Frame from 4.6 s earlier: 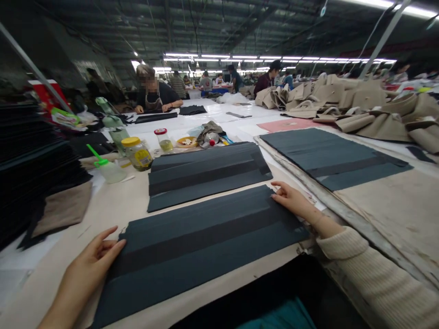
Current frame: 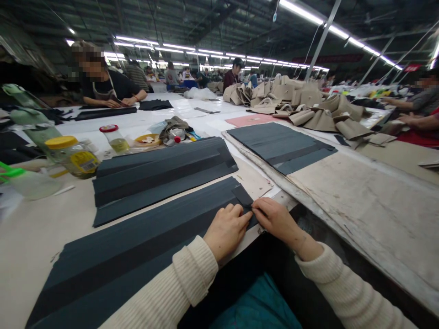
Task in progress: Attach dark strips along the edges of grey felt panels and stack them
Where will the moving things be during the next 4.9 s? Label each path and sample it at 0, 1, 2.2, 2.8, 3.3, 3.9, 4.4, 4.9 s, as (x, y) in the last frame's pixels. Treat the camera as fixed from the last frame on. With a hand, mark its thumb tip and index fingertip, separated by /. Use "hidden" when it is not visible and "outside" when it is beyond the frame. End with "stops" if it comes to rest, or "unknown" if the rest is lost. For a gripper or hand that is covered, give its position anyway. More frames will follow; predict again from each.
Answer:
long dark strip: (151, 250) (151, 250) (157, 240) (156, 240) (151, 242) (156, 235) (152, 237) (155, 247)
short dark strip: (244, 197) (246, 202) (245, 197) (238, 193) (244, 196) (234, 191) (227, 186) (239, 194)
left hand: (249, 223)/(252, 217) (242, 217)/(243, 216) (247, 221)/(251, 218) (247, 223)/(257, 216) (248, 222)/(255, 216) (247, 222)/(255, 217) (246, 223)/(255, 217) (247, 221)/(253, 208)
right hand: (257, 210)/(253, 211) (262, 217)/(249, 199) (248, 202)/(244, 202) (237, 191)/(235, 193) (249, 197)/(241, 197) (236, 188)/(232, 189) (233, 182)/(230, 183) (247, 199)/(237, 195)

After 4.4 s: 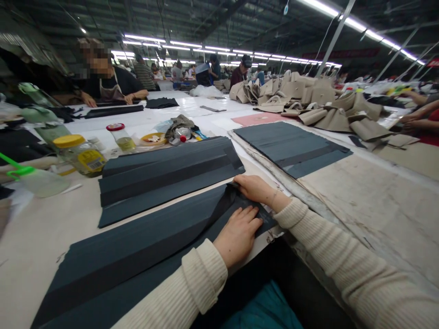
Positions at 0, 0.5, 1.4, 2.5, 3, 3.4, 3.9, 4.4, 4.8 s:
long dark strip: (158, 244) (166, 251) (175, 242) (186, 232) (186, 231) (178, 240) (168, 251) (167, 241) (170, 240)
short dark strip: (235, 190) (249, 198) (246, 199) (246, 197) (248, 198) (249, 198) (252, 202) (254, 202) (250, 194)
left hand: (255, 231)/(264, 224) (256, 228)/(263, 215) (230, 234)/(217, 215) (125, 274)/(116, 249) (111, 275)/(111, 251) unknown
right hand: (241, 185)/(238, 186) (257, 204)/(245, 200) (261, 209)/(248, 206) (258, 211)/(248, 205) (258, 211)/(247, 206) (259, 210)/(246, 206) (265, 212)/(248, 204) (268, 206)/(257, 203) (256, 188)/(248, 188)

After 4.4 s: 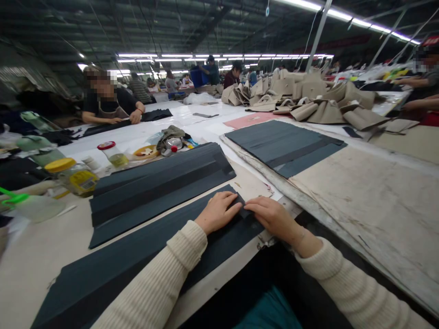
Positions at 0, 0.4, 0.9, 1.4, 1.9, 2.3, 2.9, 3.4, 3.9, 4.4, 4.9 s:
long dark strip: (152, 259) (156, 257) (158, 252) (158, 250) (158, 250) (156, 252) (157, 252) (158, 252) (152, 255) (202, 238) (211, 229)
short dark strip: (242, 208) (237, 201) (243, 209) (245, 210) (242, 205) (239, 201) (240, 198) (232, 191) (233, 193) (240, 197) (243, 206)
left hand: (240, 207)/(239, 198) (242, 220)/(236, 191) (242, 222)/(239, 200) (244, 216)/(242, 202) (239, 218)/(238, 195) (234, 207)/(232, 189) (239, 218)/(231, 185) (240, 219)/(229, 183) (230, 185)/(227, 179) (234, 186)/(231, 168) (234, 199)/(231, 183)
right hand: (255, 212)/(244, 210) (241, 195)/(233, 196) (258, 217)/(249, 217) (262, 220)/(252, 219) (259, 213)/(250, 210) (254, 207)/(238, 200) (243, 198)/(234, 195) (236, 186)/(229, 187) (243, 192)/(233, 193) (257, 218)/(250, 200) (257, 220)/(249, 220)

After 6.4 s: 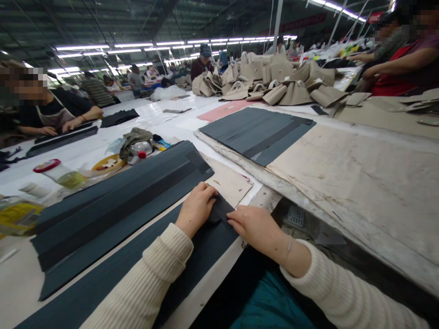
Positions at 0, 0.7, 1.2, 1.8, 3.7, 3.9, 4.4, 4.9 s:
long dark strip: (193, 239) (159, 256) (139, 274) (142, 287) (130, 288) stops
left hand: (214, 199)/(217, 196) (194, 199)/(196, 211) (96, 313)/(117, 288) outside unknown
right hand: (231, 221)/(228, 220) (218, 211)/(208, 203) (214, 217)/(207, 205) (220, 219)/(212, 204) (228, 205)/(221, 199) (235, 218)/(228, 215) (244, 237)/(237, 235) (243, 237)/(240, 236)

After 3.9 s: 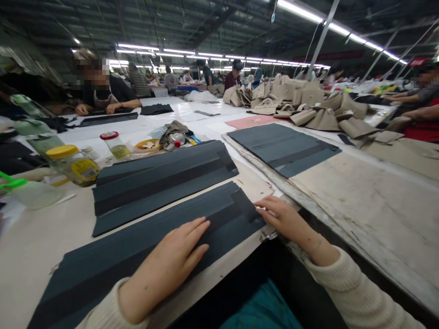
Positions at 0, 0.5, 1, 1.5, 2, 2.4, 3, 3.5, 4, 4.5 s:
left hand: (203, 248)/(209, 225) (255, 226)/(255, 215) (249, 220)/(254, 218) (248, 220)/(254, 217) (247, 209)/(249, 209) (245, 203)/(245, 205) (253, 216)/(256, 211) (246, 202)/(244, 203) (257, 225)/(263, 219) (240, 233)/(247, 218)
right hand: (260, 211)/(253, 209) (266, 230)/(258, 227) (264, 230)/(261, 230) (259, 232)/(252, 222) (264, 233)/(256, 225) (264, 233)/(256, 225) (264, 232)/(257, 222) (265, 233)/(258, 223) (270, 232)/(262, 224) (251, 204)/(243, 194)

